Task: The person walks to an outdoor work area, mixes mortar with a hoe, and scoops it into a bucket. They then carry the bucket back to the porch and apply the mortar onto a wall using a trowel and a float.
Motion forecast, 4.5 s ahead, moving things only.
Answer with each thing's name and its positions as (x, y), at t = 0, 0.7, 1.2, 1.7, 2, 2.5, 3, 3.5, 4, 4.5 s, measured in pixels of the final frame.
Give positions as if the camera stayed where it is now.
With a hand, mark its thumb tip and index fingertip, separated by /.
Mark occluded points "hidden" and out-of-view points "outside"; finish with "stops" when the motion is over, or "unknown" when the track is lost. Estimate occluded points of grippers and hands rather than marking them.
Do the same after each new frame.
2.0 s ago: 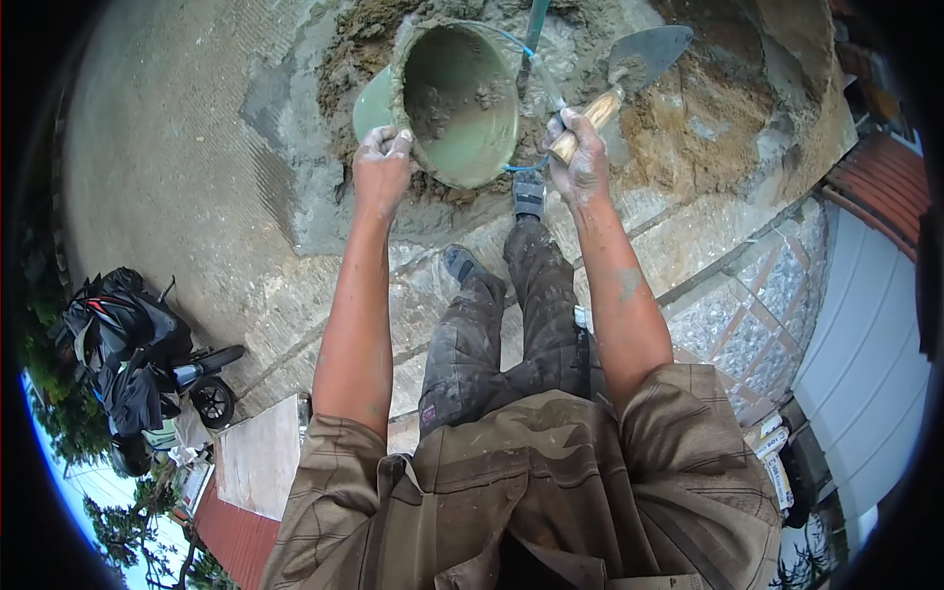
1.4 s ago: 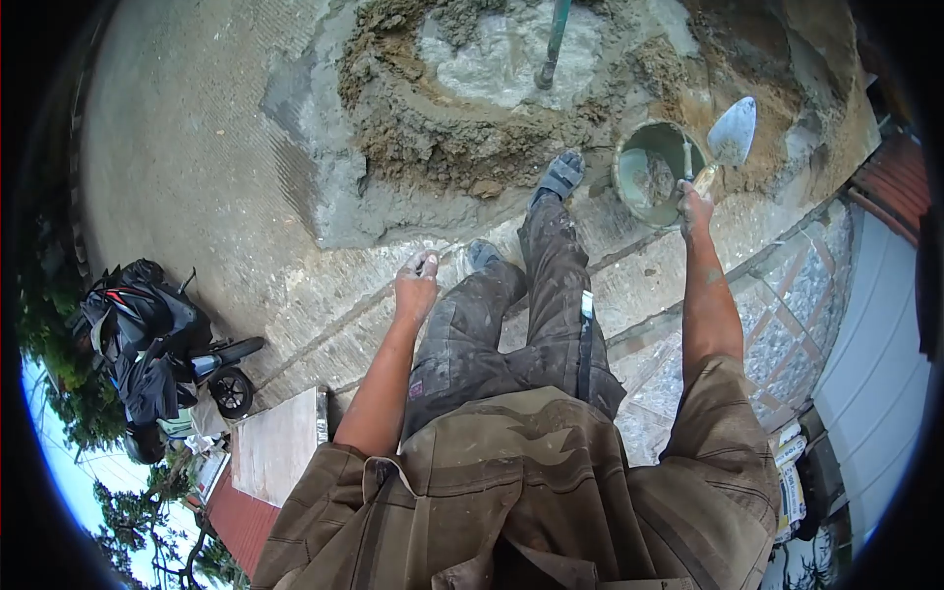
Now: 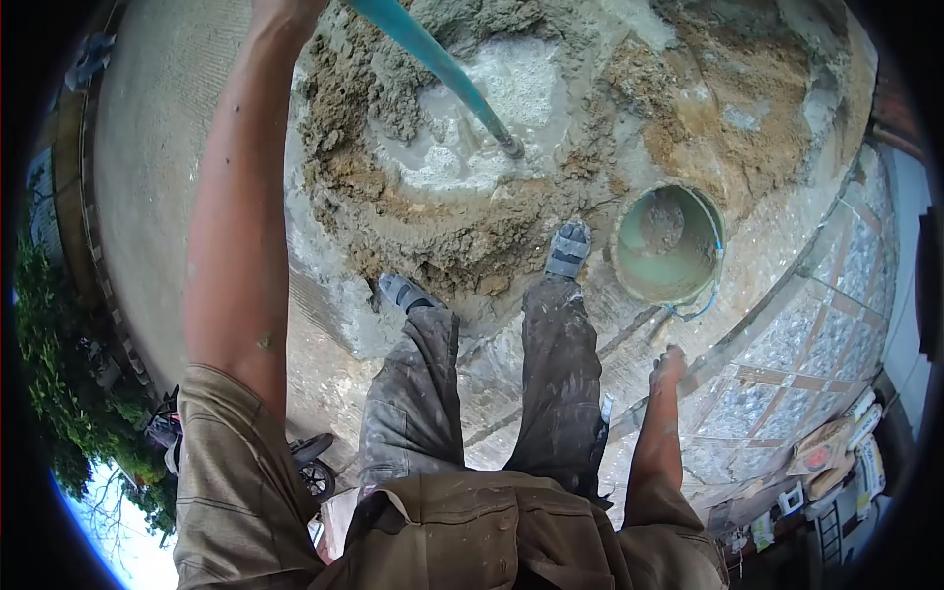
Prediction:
hoe with turquoise handle: hidden (397, 204) (400, 179) (381, 188) (332, 153) (398, 172) (413, 161) (399, 74) (438, 155) (390, 123)

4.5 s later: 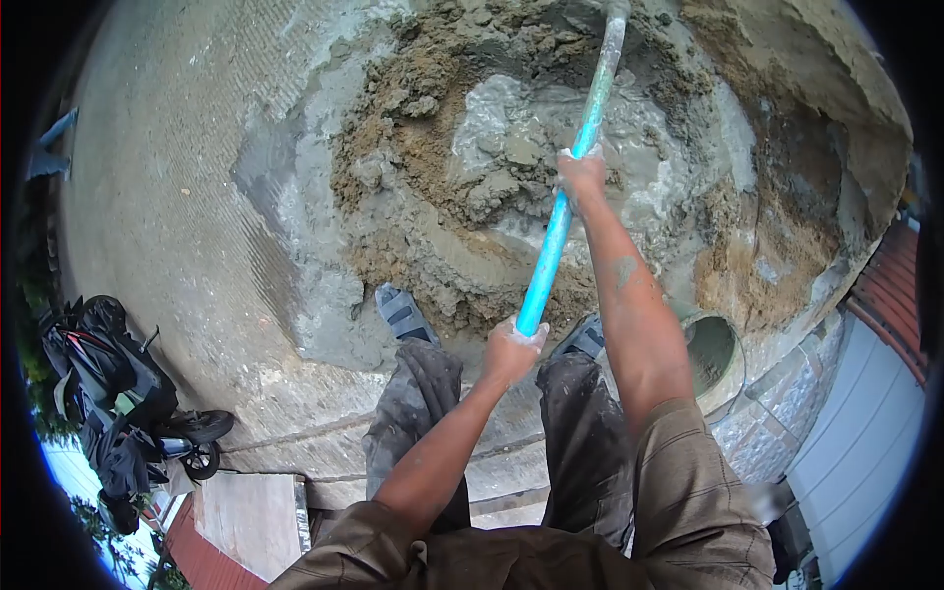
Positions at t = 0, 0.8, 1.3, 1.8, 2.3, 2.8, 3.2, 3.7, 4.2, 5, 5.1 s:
hoe with turquoise handle: (581, 155) (628, 157) (700, 215) (615, 225) (634, 186) (585, 260) (569, 71) (543, 271) (498, 179) (711, 245) (705, 220)
left hand: (546, 331)/(531, 340) (585, 319)/(566, 328) (571, 360)/(559, 361) (542, 377)/(524, 380) (544, 361)/(528, 369) (511, 452)/(499, 457) (562, 242)/(540, 250) (500, 441)/(488, 443) (541, 348)/(524, 368) (623, 392)/(602, 389) (639, 351)/(617, 344)
right hand: (557, 158)/(575, 155) (602, 158)/(619, 161) (669, 218)/(683, 223) (589, 228)/(607, 228) (600, 198)/(615, 199) (530, 322)/(547, 312) (550, 59)/(570, 62) (508, 296)/(526, 287) (479, 166)/(501, 160) (683, 236)/(692, 241) (687, 198)/(690, 208)

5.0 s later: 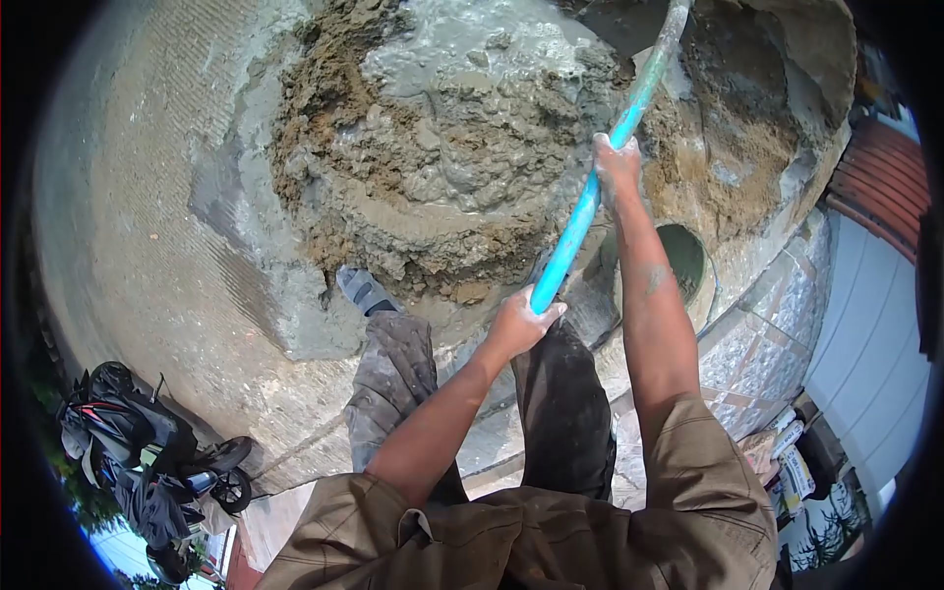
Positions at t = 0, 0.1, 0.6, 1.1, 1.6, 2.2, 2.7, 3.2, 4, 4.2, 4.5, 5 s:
hoe with turquoise handle: (621, 140) (610, 119) (464, 218) (440, 266) (494, 201) (459, 227) (567, 198) (444, 293) (482, 177) (459, 219) (600, 268) (787, 456)
left hand: (564, 311)/(544, 313) (569, 264)/(546, 263) (383, 384)/(372, 373) (349, 433)/(339, 420) (468, 380)/(453, 385) (497, 405)/(482, 419) (497, 375)/(480, 371) (308, 431)/(300, 429) (448, 367)/(428, 356) (445, 434)/(422, 406) (688, 557)/(699, 499) unknown
right hand: (591, 140)/(604, 144) (594, 106)/(602, 116) (454, 195)/(460, 200) (417, 255)/(423, 260) (479, 187)/(487, 189) (441, 218)/(452, 214) (550, 179)/(554, 186) (385, 297)/(390, 304) (480, 145)/(477, 151) (453, 199)/(450, 204) (550, 186)/(550, 191) (758, 351)/(754, 355)

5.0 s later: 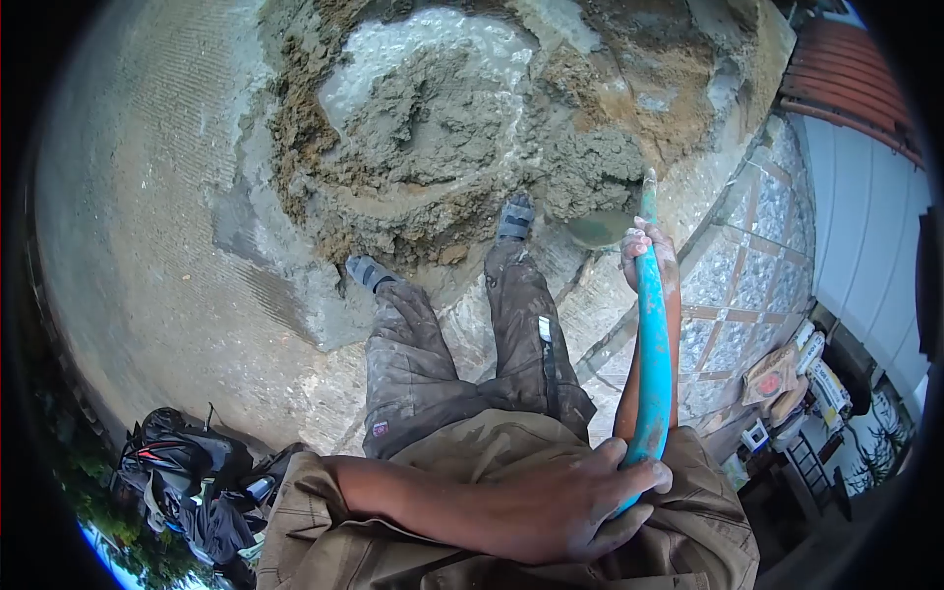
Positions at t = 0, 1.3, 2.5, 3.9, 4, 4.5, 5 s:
hoe with turquoise handle: (649, 273) (577, 224) (514, 170) (479, 100) (439, 109) (423, 205) (587, 198)
left hand: (631, 506)/(652, 457) (429, 281)/(422, 269) (599, 273)/(585, 223) (444, 242)/(435, 238) (415, 225)/(409, 225) (431, 318)/(419, 305) (681, 412)/(681, 324)
right hand: (639, 217)/(638, 222) (554, 199)/(555, 203) (487, 133)/(484, 137) (482, 76)/(484, 79) (443, 84)/(445, 90) (419, 183)/(422, 188) (558, 156)/(558, 161)

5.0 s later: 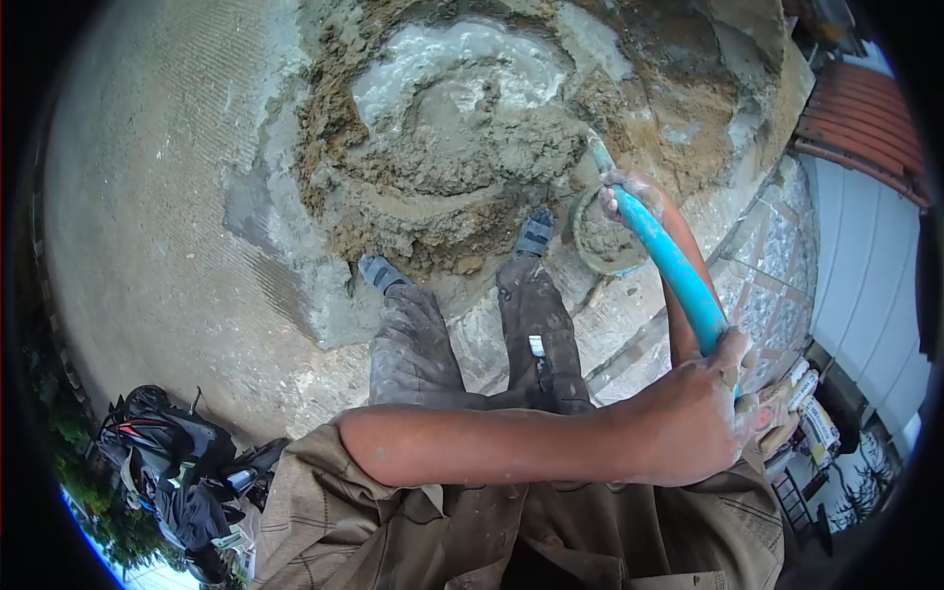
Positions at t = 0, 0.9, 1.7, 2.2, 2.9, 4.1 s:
hoe with turquoise handle: (637, 218) (572, 274) (483, 192) (647, 303) (582, 286) (486, 177)
left hand: (726, 414)/(725, 337) (422, 325)/(427, 313) (500, 272)/(488, 250) (583, 544)/(619, 478) (429, 351)/(434, 339) (435, 249)/(420, 214)
right hand: (601, 177)/(601, 181) (554, 265)/(564, 270) (475, 167)/(474, 169) (634, 234)/(635, 238) (565, 275)/(575, 277) (588, 384)/(592, 377)

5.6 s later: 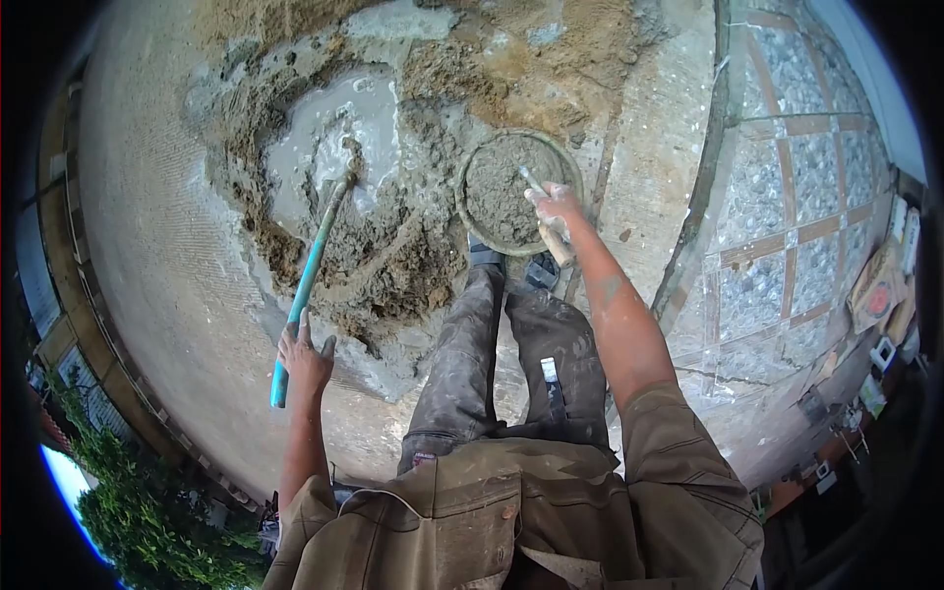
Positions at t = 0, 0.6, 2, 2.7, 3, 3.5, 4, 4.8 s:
green plastic bucket: (518, 192) (563, 231) (696, 462) (754, 478) (766, 486) (776, 491) (782, 507) (794, 500)
wooden-handled trowel: (550, 236) (570, 256) hidden hidden hidden hidden hidden hidden
hoe with turquoise handle: (316, 258) (293, 273) hidden hidden hidden hidden hidden hidden
left hand: (330, 339)/(308, 316) (359, 442)/(360, 436) unknown
right hand: (527, 190)/(538, 188) (568, 261)/(577, 265) (695, 493)/(700, 493) (752, 510)/(756, 509) (767, 512)/(771, 511) (775, 512)/(778, 512) (786, 514)/(788, 514) (796, 505)/(798, 505)

